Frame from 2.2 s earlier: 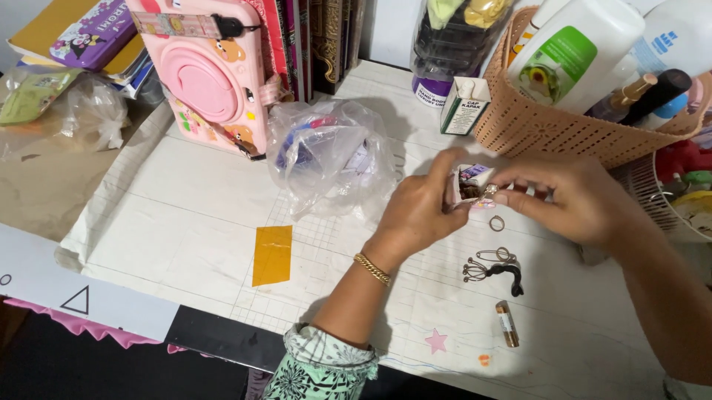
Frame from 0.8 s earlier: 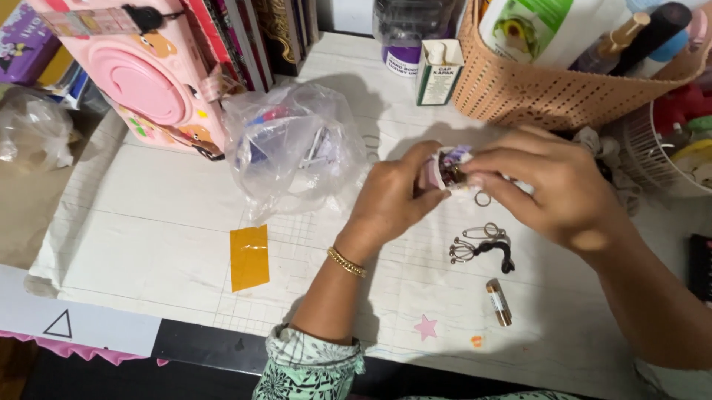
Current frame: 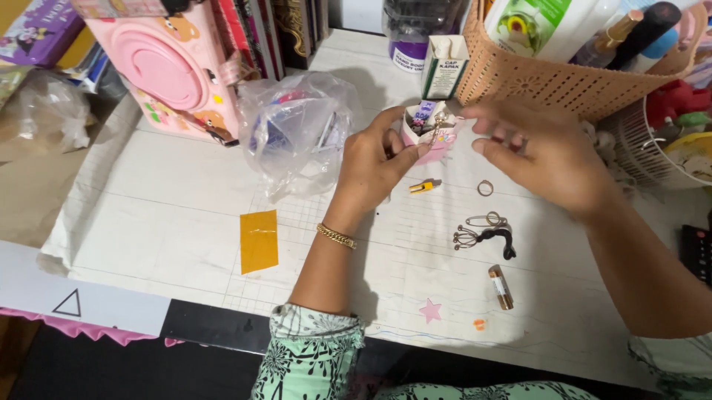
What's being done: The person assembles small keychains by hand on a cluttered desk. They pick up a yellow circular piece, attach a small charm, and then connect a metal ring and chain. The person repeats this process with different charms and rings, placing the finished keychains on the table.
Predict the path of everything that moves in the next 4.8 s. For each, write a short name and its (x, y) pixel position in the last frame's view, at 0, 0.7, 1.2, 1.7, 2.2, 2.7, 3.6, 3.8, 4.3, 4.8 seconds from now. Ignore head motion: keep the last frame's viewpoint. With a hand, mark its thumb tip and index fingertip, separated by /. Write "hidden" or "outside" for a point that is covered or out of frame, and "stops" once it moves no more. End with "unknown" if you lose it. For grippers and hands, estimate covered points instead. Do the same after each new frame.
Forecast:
small pink carton box: (429, 131) (397, 80) stops
small yellow clip: (424, 186) (424, 186) (424, 186) (442, 168) (433, 148) (432, 151) (442, 152) stops
left hand: (423, 149)/(410, 109) (389, 104)/(380, 135) (381, 107)/(379, 136) (397, 146)/(401, 123) (417, 161)/(426, 144) (415, 162)/(428, 163) (433, 167)/(433, 171) (430, 166)/(430, 172) (429, 164)/(437, 170) (425, 166)/(437, 175)
right hand: (481, 147)/(466, 115) (419, 94)/(418, 80) (420, 131)/(424, 124) (450, 177)/(444, 164) (449, 153)/(434, 130) (449, 160)/(436, 141) (455, 145)/(451, 143) (457, 142)/(452, 145) (454, 145)/(442, 133) (450, 143)/(438, 139)

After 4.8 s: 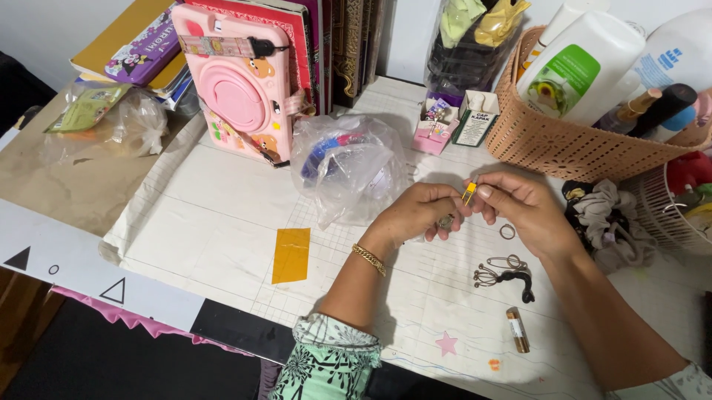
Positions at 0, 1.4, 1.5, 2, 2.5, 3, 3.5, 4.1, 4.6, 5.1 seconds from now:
small yellow clip: (469, 191) (464, 196) (461, 197) (460, 200) (451, 198) (481, 140) (446, 116) hidden hidden hidden
ornate gold jewelry bunch: (445, 221) hidden hidden hidden hidden (438, 186) (439, 186) (451, 197) (461, 202) (460, 204)
left hand: (456, 204)/(466, 213) (455, 205)/(464, 205) (456, 206)/(468, 202) (449, 207)/(468, 197) (450, 208)/(465, 206) (453, 193)/(459, 184) (430, 184)/(440, 154) (446, 195)/(455, 168) (466, 202)/(465, 198) (461, 206)/(458, 198)
right hand: (481, 186)/(470, 181) (471, 207)/(473, 187) (466, 209)/(468, 190) (462, 211)/(465, 191) (456, 209)/(456, 190) (486, 144)/(492, 143) (453, 105)/(448, 97) (456, 203)/(449, 184) (511, 241)/(505, 235) (509, 274)/(509, 273)

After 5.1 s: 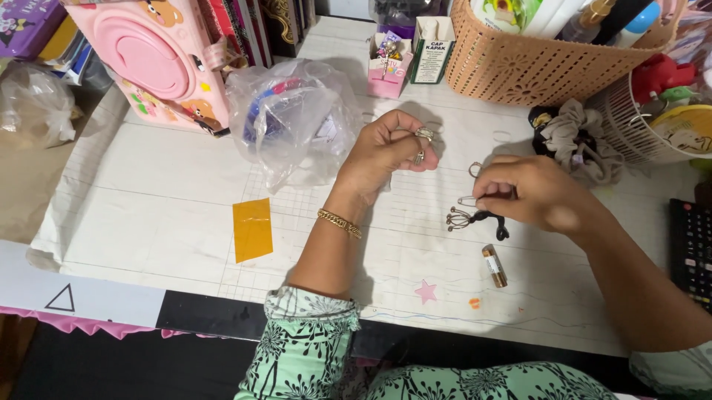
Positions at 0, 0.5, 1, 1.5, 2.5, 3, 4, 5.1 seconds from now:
silver safety pin: (469, 201) (468, 126) hidden hidden hidden hidden hidden hidden
larger metal ring: (475, 170) (475, 170) (475, 170) (469, 168) (490, 187) (483, 184) (488, 163) (503, 153)
smaller metal ring: (483, 193) (483, 193) (483, 193) (483, 193) (490, 189) (481, 186) (484, 164) (472, 158)
ornate gold jewelry bunch: (424, 141) (416, 137) (407, 131) (405, 135) (405, 136) (404, 136) hidden (442, 160)
left hand: (425, 144)/(420, 135) (414, 140)/(426, 129) (404, 137)/(419, 122) (400, 138)/(417, 125) (403, 138)/(417, 128) (410, 135)/(421, 124) (470, 175)/(471, 167) (474, 168)/(470, 155)
right hand: (480, 207)/(481, 205) (488, 141)/(477, 121) (421, 23)/(405, 23) (472, 163)/(463, 157) (491, 188)/(482, 184) (478, 186)/(471, 179) (490, 162)/(490, 145) (507, 157)/(496, 144)

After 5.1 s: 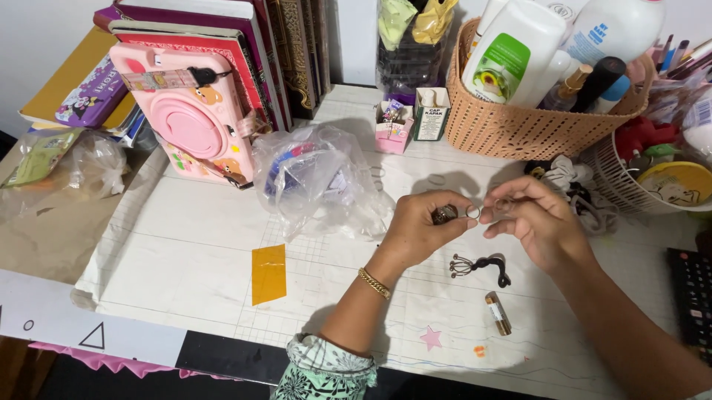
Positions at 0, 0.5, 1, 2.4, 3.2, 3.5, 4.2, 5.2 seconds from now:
larger metal ring: (503, 207) (473, 215) (476, 212) (478, 211) (477, 214) (475, 213) (477, 214) (464, 213)
smaller metal ring: (473, 211) (465, 253) (465, 253) (465, 253) (465, 253) (465, 253) (465, 253) (472, 244)
left hand: (475, 221)/(471, 209) (465, 220)/(474, 207) (469, 219)/(477, 206) (460, 218)/(468, 203) (464, 222)/(470, 216) (461, 220)/(470, 215) (462, 220)/(472, 220) (455, 219)/(460, 212)
right hand: (507, 209)/(496, 198) (484, 214)/(478, 217) (485, 214)/(484, 208) (479, 225)/(482, 199) (478, 218)/(474, 205) (482, 219)/(477, 200) (482, 221)/(482, 199) (475, 241)/(466, 236)

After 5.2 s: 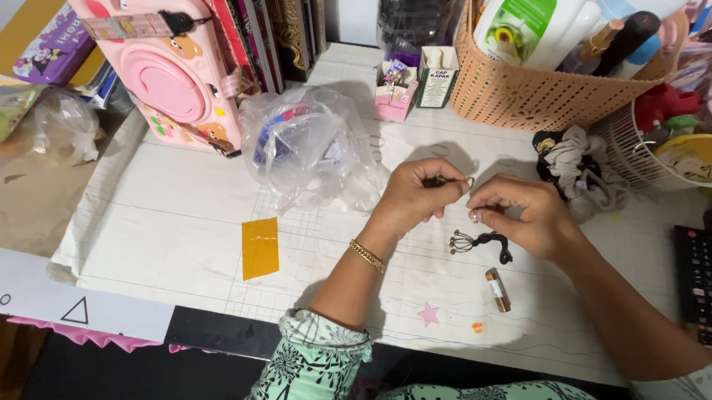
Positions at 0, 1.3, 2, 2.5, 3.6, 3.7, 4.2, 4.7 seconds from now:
larger metal ring: (468, 183) (522, 165) (506, 169) (504, 191) (516, 213) (516, 213) (521, 184) (492, 214)
ornate gold jewelry bunch: (434, 181) hidden (457, 179) hidden hidden hidden hidden (430, 170)
left hand: (458, 190)/(463, 182) (472, 215)/(482, 221) (455, 161)/(468, 156) (532, 235)/(558, 214) (523, 230)/(568, 243) (519, 232)/(566, 243) (508, 241)/(560, 234) (428, 148)/(434, 133)
right hand: (478, 212)/(469, 207) (525, 176)/(515, 153) (508, 181)/(505, 160) (516, 213)/(495, 186) (531, 222)/(505, 202) (530, 219)/(505, 201) (523, 202)/(507, 179) (503, 228)/(490, 202)

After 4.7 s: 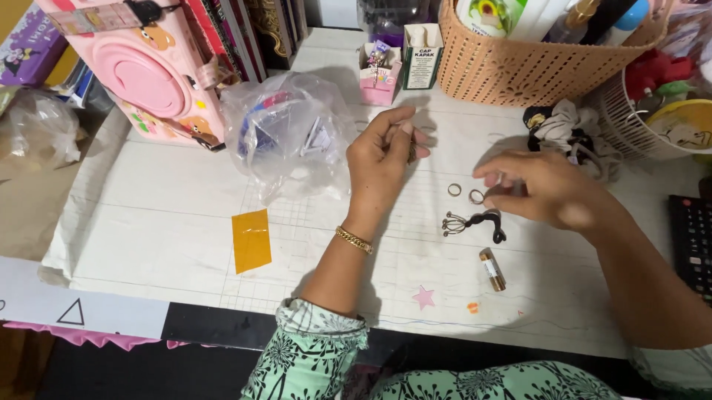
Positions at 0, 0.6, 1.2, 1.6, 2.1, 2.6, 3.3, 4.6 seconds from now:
black hair tie: (492, 220) (492, 188) (465, 162) (419, 147) (428, 157) (435, 166) (421, 172) (395, 142)
beaded wire ring: (454, 223) (454, 223) (454, 223) (450, 212) (482, 174) (477, 162) (467, 136) (384, 57)
ornate gold jewelry bunch: (412, 150) (447, 174) (431, 176) hidden hidden hidden hidden hidden
left hand: (409, 128)/(414, 112) (486, 189)/(477, 175) (451, 153)/(440, 156) (424, 128)/(412, 115) (469, 168)/(468, 169) (466, 172)/(468, 166) (446, 143)/(437, 157) (397, 132)/(397, 119)
right hand: (488, 205)/(475, 180) (493, 189)/(486, 170) (483, 178)/(486, 154) (464, 221)/(457, 221) (484, 172)/(477, 168) (482, 170)/(477, 157) (480, 135)/(475, 116) (402, 70)/(394, 53)

